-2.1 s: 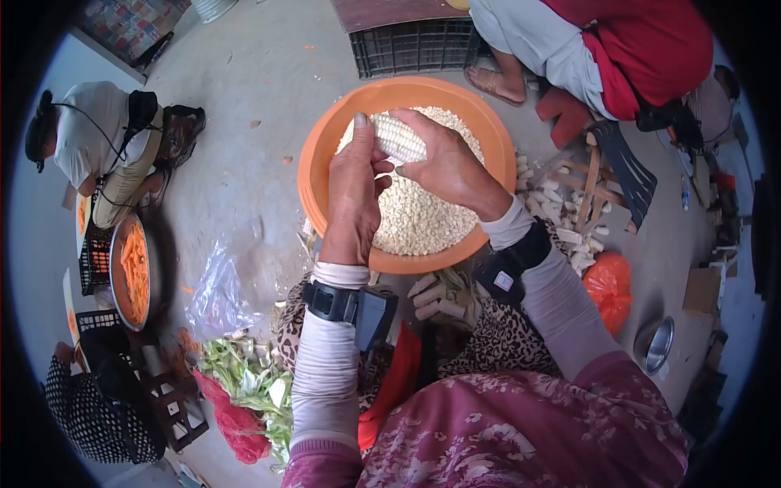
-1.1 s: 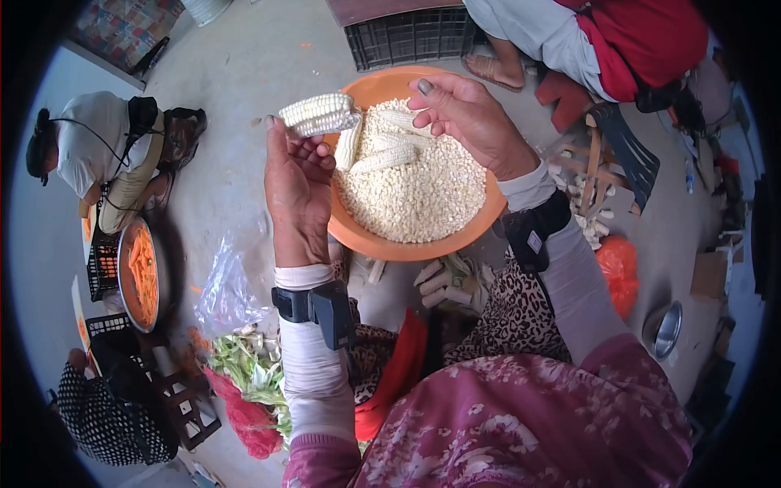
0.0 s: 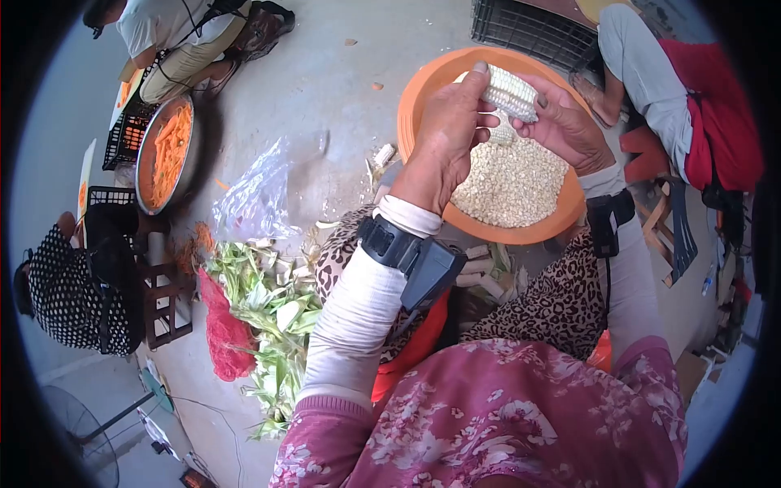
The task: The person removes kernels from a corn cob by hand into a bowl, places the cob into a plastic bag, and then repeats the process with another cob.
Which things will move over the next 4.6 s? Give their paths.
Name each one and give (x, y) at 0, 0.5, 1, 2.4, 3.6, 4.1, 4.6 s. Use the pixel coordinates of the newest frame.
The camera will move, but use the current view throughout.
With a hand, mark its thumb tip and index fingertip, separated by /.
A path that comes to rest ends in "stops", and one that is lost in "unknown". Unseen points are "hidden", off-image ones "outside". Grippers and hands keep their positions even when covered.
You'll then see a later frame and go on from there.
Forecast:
partly shelled white corn cob: (503, 91) (535, 76) (518, 74) (533, 80) (512, 79) (520, 72) (522, 70)
clear plastic bag: (262, 193) (262, 193) (262, 193) (296, 145) (374, 137) (335, 169) (270, 234)
left hand: (482, 67)/(492, 88) (263, 135)/(268, 133) (304, 224)/(295, 222) (221, 189)/(225, 183) (322, 190)/(318, 185) (247, 208)/(252, 215) (199, 247)/(203, 249)
right hand: (541, 97)/(506, 79) (566, 92)/(523, 73) (547, 85)/(516, 72) (565, 94)/(526, 73) (546, 92)/(506, 72) (556, 89)/(513, 64) (558, 88)/(518, 63)

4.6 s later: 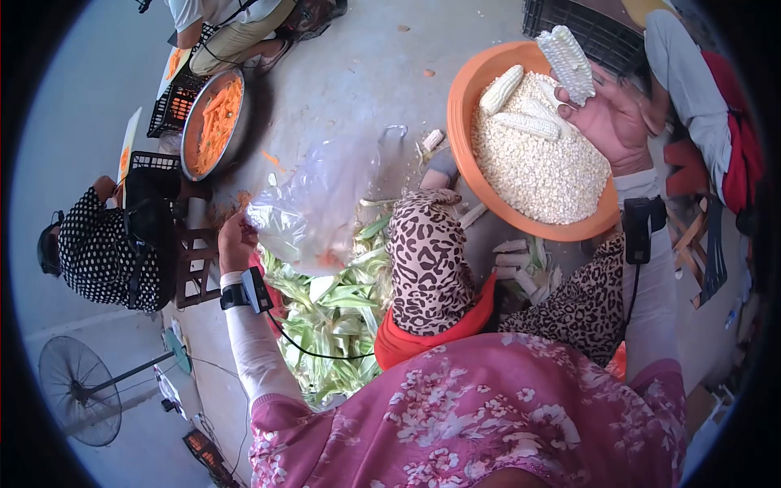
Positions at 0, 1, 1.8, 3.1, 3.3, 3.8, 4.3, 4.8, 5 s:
partly shelled white corn cob: (567, 63) (570, 63) (556, 66) (567, 68) (565, 67) (574, 66) (608, 63) (642, 87) (641, 100)
clear plastic bag: (315, 205) (292, 186) (325, 230) (290, 189) (272, 161) (341, 178) (355, 155) (333, 160) (334, 157)
left hand: (243, 210)/(247, 212) (210, 207)/(211, 203) (278, 287)/(299, 279) (198, 217)/(209, 203) (230, 220)/(241, 204) (297, 229)/(300, 233) (297, 188)/(306, 188) (290, 228)/(283, 225) (283, 206)/(286, 208)
right hand: (600, 82)/(563, 56) (602, 80)/(569, 54) (585, 78)/(555, 60) (596, 79)/(566, 60) (594, 79)/(564, 61) (603, 79)/(572, 58) (632, 88)/(608, 56) (651, 102)/(633, 73) (649, 111)/(627, 84)

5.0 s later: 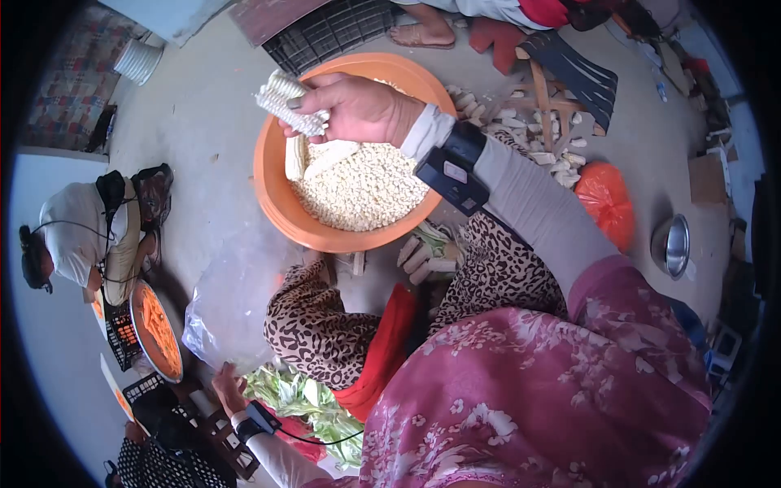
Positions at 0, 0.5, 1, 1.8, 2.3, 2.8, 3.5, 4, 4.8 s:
partly shelled white corn cob: (292, 104) (260, 177) (290, 168) (283, 243) (347, 106) (386, 55) (368, 133) (355, 121) (349, 117)
clear plastic bag: (234, 303) (232, 171) (285, 139) (227, 168) (273, 132) (339, 144) (389, 207) (409, 271) (393, 261)
left hand: (226, 363)/(231, 361) (170, 223)/(182, 207) (213, 178)/(241, 149) (178, 207)/(198, 169) (159, 217)/(188, 184) (289, 190)/(322, 156) (396, 231)/(401, 228) (391, 295)/(391, 296) (343, 237)/(349, 231)
right hand: (298, 106)/(275, 106) (286, 205)/(255, 172) (316, 199)/(281, 160) (301, 252)/(268, 228) (366, 154)/(318, 115) (395, 57)/(374, 42) (371, 156)/(375, 134) (357, 146)/(358, 134) (347, 140)/(350, 132)

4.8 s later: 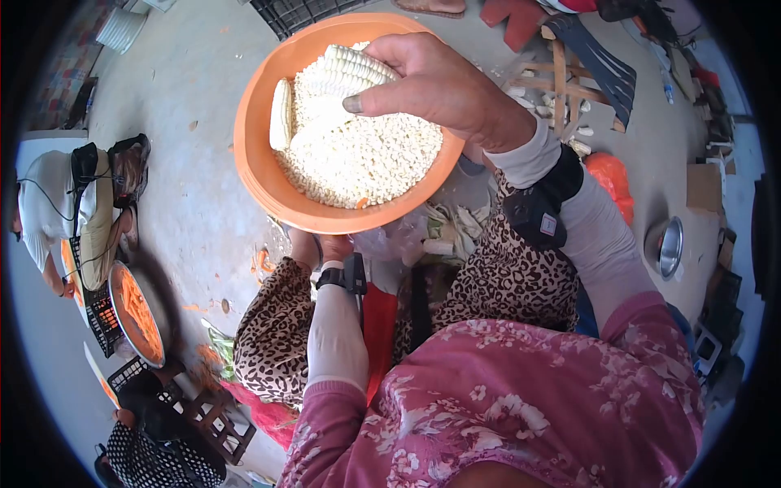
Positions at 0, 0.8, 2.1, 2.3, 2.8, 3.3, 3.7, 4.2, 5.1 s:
partly shelled white corn cob: (361, 73) (312, 84) (164, 189) (162, 190) (160, 192) (195, 165) (241, 132) (278, 105) (262, 114)
left hand: (330, 214)/(337, 206) (277, 218)/(280, 222) (140, 193)/(166, 177) (140, 196)/(165, 175) (138, 201)/(163, 176) (169, 166)/(195, 152) (219, 124)/(246, 121) (239, 99)/(277, 92) (248, 99)/(265, 123)
right hand: (359, 104)/(359, 94) (309, 102)/(299, 88) (361, 201)/(352, 197) (365, 206)/(357, 203) (337, 174)/(340, 173) (328, 176)/(327, 178) (258, 111)/(262, 97) (299, 120)/(285, 91) (286, 130)/(276, 94)

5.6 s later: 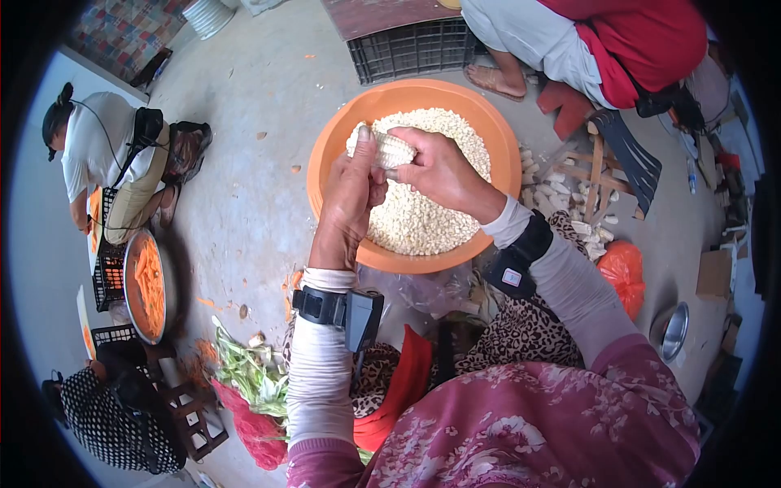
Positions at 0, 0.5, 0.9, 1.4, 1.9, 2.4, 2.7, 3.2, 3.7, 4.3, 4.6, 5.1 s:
partly shelled white corn cob: (382, 149) (388, 148) (390, 146) (390, 142) (388, 140) (387, 141) (391, 132) (388, 139) (388, 137) (389, 136) (393, 130) (400, 121)
left hand: (371, 133)/(382, 157) (372, 136)/(383, 159) (379, 141)/(388, 164) (354, 129)/(378, 142) (354, 126)/(376, 140) (384, 127)/(396, 152) (384, 134)/(396, 147) (391, 133)/(402, 150) (405, 137)/(407, 154) (415, 140)/(413, 152) (404, 137)/(409, 148) (349, 119)/(370, 132)
right hand: (398, 171)/(390, 139) (404, 168)/(397, 137) (410, 163)/(399, 132) (406, 162)/(397, 135) (402, 160)/(397, 133) (404, 160)/(401, 135) (406, 151)/(404, 134) (404, 156)/(407, 134) (402, 158)/(402, 119) (406, 154)/(406, 120) (405, 152)/(406, 134) (423, 139)/(407, 104)

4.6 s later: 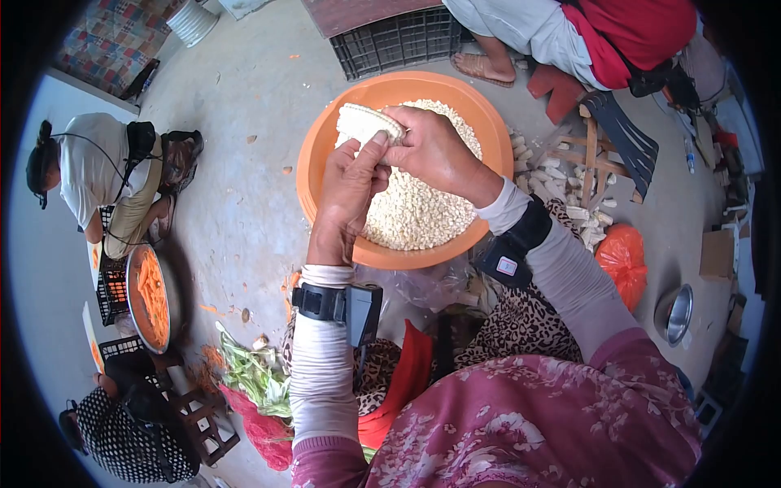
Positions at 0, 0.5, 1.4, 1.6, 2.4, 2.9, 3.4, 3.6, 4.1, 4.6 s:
partly shelled white corn cob: (370, 128) (377, 118) (410, 138) (416, 141) (417, 141) (415, 140) (421, 139) (412, 144) (368, 131) (370, 138)
left hand: (380, 135)/(387, 145) (324, 121)/(349, 131) (390, 140)/(417, 159) (401, 144)/(422, 168) (409, 154)/(426, 183) (410, 132)/(423, 164) (400, 132)/(419, 169) (392, 124)/(407, 157) (354, 120)/(377, 133) (381, 127)/(379, 149)
right hand: (384, 150)/(384, 131) (402, 134)/(383, 100) (414, 85)/(398, 105) (414, 90)/(392, 113) (413, 84)/(390, 112) (412, 86)/(391, 111) (419, 81)/(395, 107) (409, 88)/(386, 110) (388, 152)/(371, 114) (380, 172)/(379, 148)

